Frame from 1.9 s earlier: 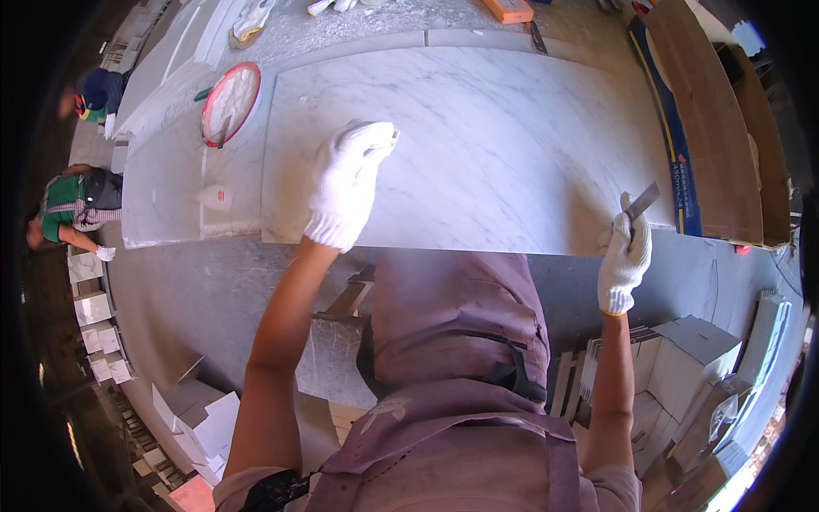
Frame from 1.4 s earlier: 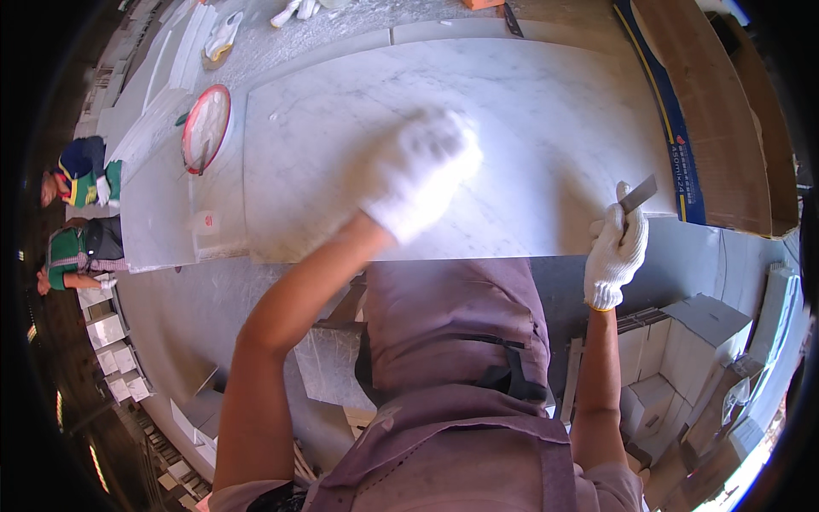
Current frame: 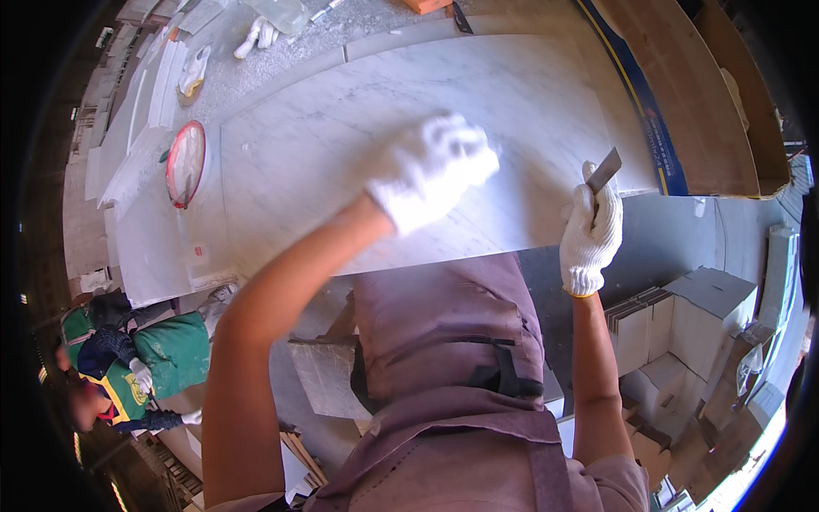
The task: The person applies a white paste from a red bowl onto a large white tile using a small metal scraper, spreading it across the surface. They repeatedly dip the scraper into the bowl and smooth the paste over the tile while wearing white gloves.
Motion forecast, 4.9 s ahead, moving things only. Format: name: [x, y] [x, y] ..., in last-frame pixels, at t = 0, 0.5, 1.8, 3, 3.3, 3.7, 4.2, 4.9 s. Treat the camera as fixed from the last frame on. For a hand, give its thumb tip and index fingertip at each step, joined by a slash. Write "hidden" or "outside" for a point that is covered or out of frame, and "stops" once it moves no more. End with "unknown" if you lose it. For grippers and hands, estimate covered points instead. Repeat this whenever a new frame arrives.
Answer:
flat metal scraper blade: [603, 172] [598, 173] [611, 170] [610, 172] [608, 169] [607, 171] [609, 169] [585, 149]
left hand: [479, 155]/[474, 154] [481, 145]/[494, 131] [404, 211]/[416, 194] [437, 204]/[448, 190] [475, 203]/[489, 197] [467, 215]/[487, 199] [479, 252]/[487, 235] [399, 203]/[411, 189]
right hand: [577, 191]/[583, 168] [578, 190]/[583, 170] [589, 192]/[595, 167] [591, 187]/[596, 165] [588, 187]/[592, 166] [590, 188]/[594, 166] [592, 188]/[595, 165] [566, 179]/[564, 159]

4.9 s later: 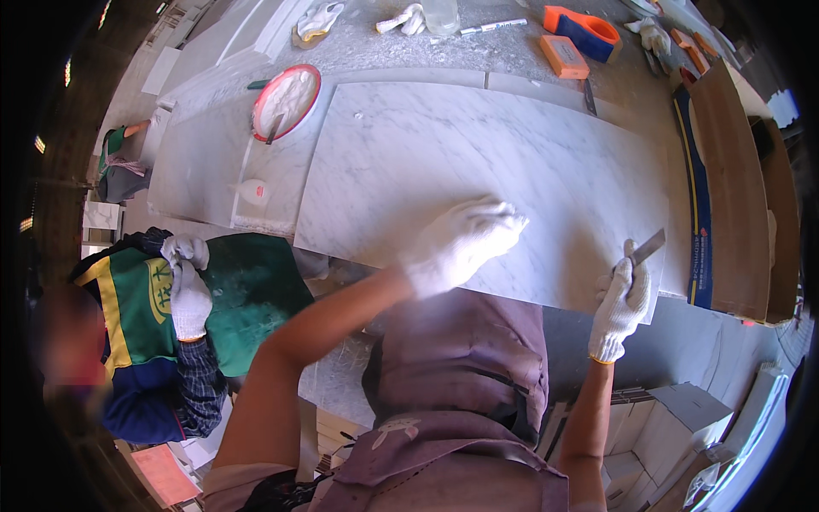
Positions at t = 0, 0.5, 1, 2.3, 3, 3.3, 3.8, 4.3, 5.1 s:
flat metal scraper blade: [648, 247] [627, 241] [626, 241] [319, 92] [317, 94] [315, 98] [316, 99] [310, 97] [474, 112]
left hand: [492, 235]/[508, 227] [384, 59]/[382, 53] [412, 81]/[387, 55] [379, 217]/[372, 199] stops
right hand: [625, 266]/[628, 249] [604, 258]/[607, 243] [604, 257]/[609, 241] [332, 96]/[334, 88] [326, 91]/[331, 91] [321, 97]/[326, 95] [323, 97]/[328, 96] [315, 98]/[315, 99] [495, 123]/[495, 112]

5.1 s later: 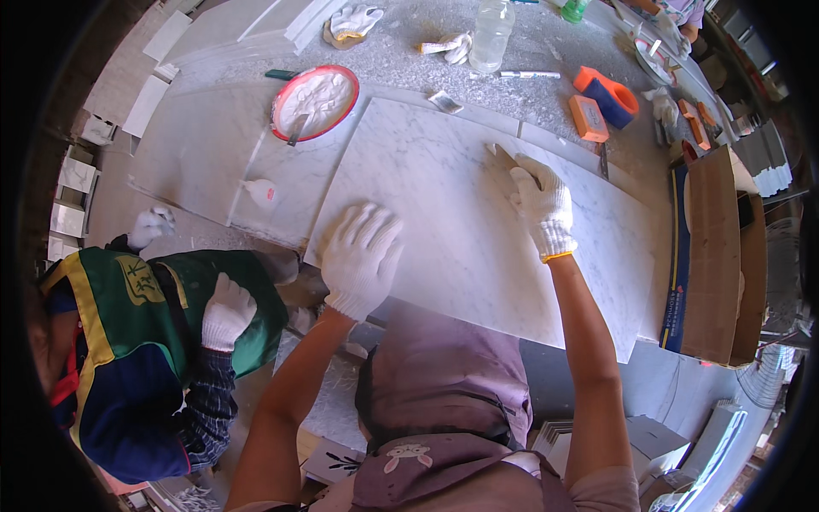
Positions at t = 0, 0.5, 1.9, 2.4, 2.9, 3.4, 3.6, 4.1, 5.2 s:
flat metal scraper blade: [502, 156] [533, 154] [491, 142] [560, 202] [542, 264] [535, 262] [534, 262] [534, 261] [547, 263]
small white glue bottle with red label: [261, 192] [261, 192] [261, 192] [261, 192] [327, 158] [454, 142] [455, 141] [459, 141] [283, 161]
left hand: [397, 243]/[396, 221] [398, 243]/[396, 221] [398, 244]/[397, 220] [285, 217]/[253, 211] [339, 170]/[321, 149] [448, 145]/[449, 126] [446, 142]/[449, 124] [447, 140]/[456, 124] [304, 160]/[296, 152]
right hand: [520, 171]/[520, 160] [535, 185]/[527, 172] [500, 157]/[495, 138] [569, 225]/[572, 200] [553, 296]/[559, 265] [548, 298]/[552, 266] [545, 296]/[552, 265] [544, 295]/[551, 265] [555, 291]/[564, 259]

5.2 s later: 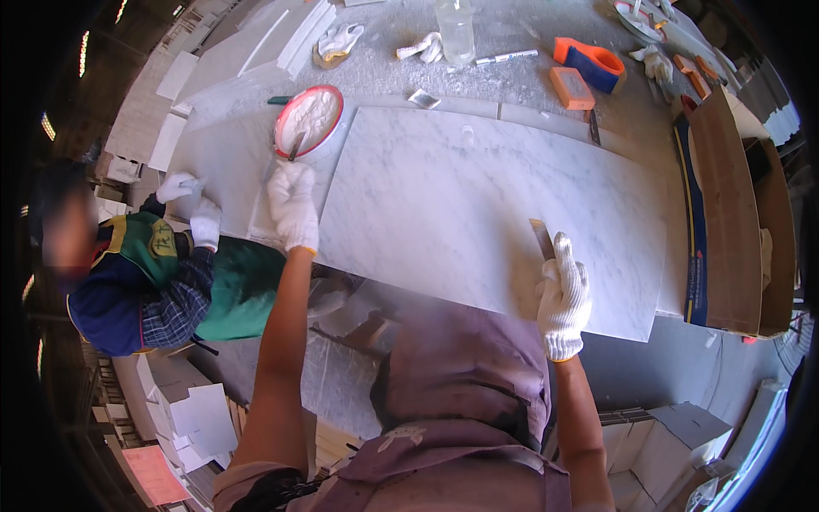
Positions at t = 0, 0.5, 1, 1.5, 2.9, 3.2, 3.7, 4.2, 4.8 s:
flat metal scraper blade: [541, 238] [570, 231] [587, 224] [557, 222] [531, 214] [496, 246] [480, 250] [477, 249] [482, 256]
left hand: [307, 172]/[299, 166] [306, 183]/[288, 172] [364, 221]/[343, 189] [468, 163]/[457, 119] [449, 122]/[446, 104] [445, 118]/[442, 103] [442, 118]/[441, 102] [445, 120]/[444, 106] [462, 147]/[459, 123]
right hand: [556, 267]/[557, 232] [573, 264]/[595, 228] [579, 254]/[578, 238] [563, 249]/[567, 231] [547, 248]/[550, 225] [513, 270]/[512, 240] [497, 273]/[499, 246] [499, 276]/[499, 248] [504, 277]/[501, 249]

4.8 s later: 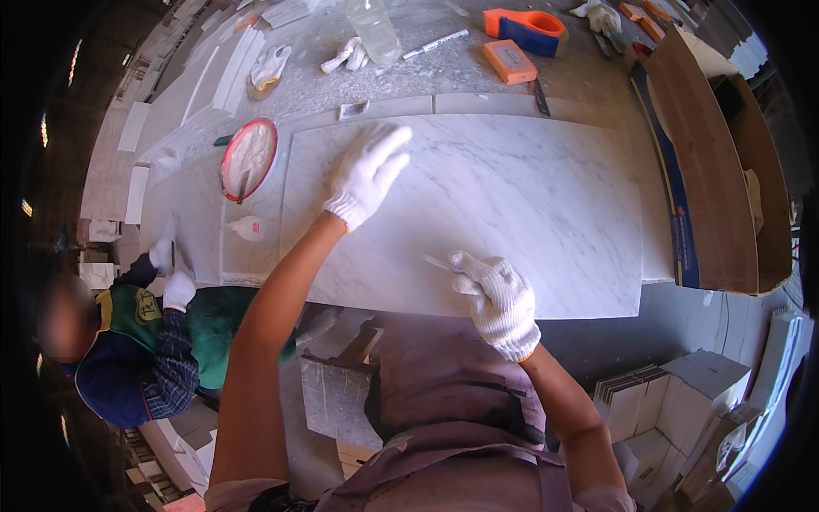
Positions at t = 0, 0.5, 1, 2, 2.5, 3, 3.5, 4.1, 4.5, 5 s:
flat metal scraper blade: [439, 264] [514, 220] [446, 116] [389, 124] [387, 128] [388, 129] [398, 141] [398, 162] [371, 196] [341, 245]
left hand: [401, 151]/[394, 127] [422, 161]/[418, 132] [509, 317]/[521, 278] [361, 266]/[352, 243] [356, 265]/[349, 243] [356, 265]/[350, 244] [359, 264]/[351, 243] [358, 259]/[349, 239] [405, 228]/[406, 217] [358, 265]/[370, 258]
right hand: [468, 279]/[454, 254] [527, 246]/[521, 235] [469, 139]/[463, 120] [413, 144]/[397, 123] [408, 132]/[387, 132] [412, 133]/[395, 123] [424, 129]/[411, 125] [420, 161]/[401, 145] [412, 226]/[385, 196] [475, 147]/[468, 140]

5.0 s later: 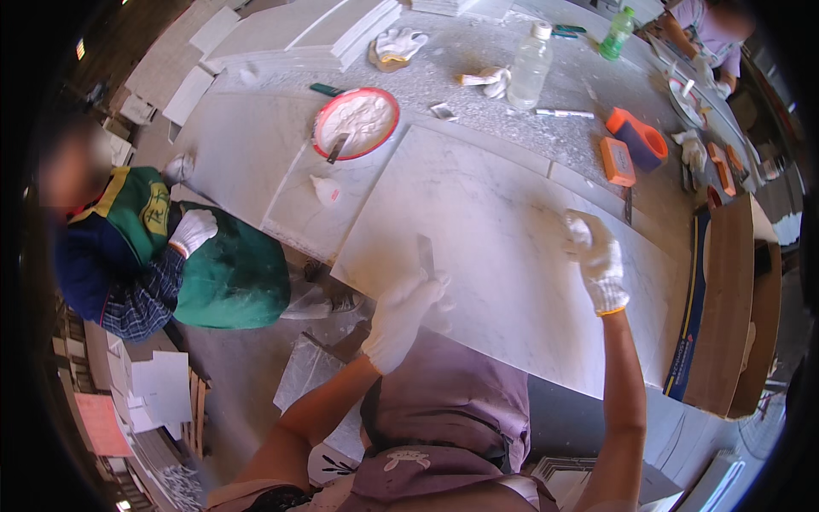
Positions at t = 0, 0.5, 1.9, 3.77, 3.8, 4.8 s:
flat metal scraper blade: [426, 256] [410, 261] [464, 247] [454, 251] [455, 251] [462, 248]
narrow paste-coated metal scraper: [338, 147] [336, 151] [472, 248] [443, 265] [446, 263] [445, 270]
left hand: [438, 282]/[446, 279] [427, 287]/[434, 275] [455, 272]/[456, 266] [433, 275]/[436, 268] [433, 276]/[437, 269] [443, 275]/[446, 271]
right hand: [573, 225]/[566, 214] [366, 162]/[347, 136] [489, 264]/[489, 234] [459, 280]/[461, 248] [458, 281]/[459, 248] [456, 278]/[453, 247]

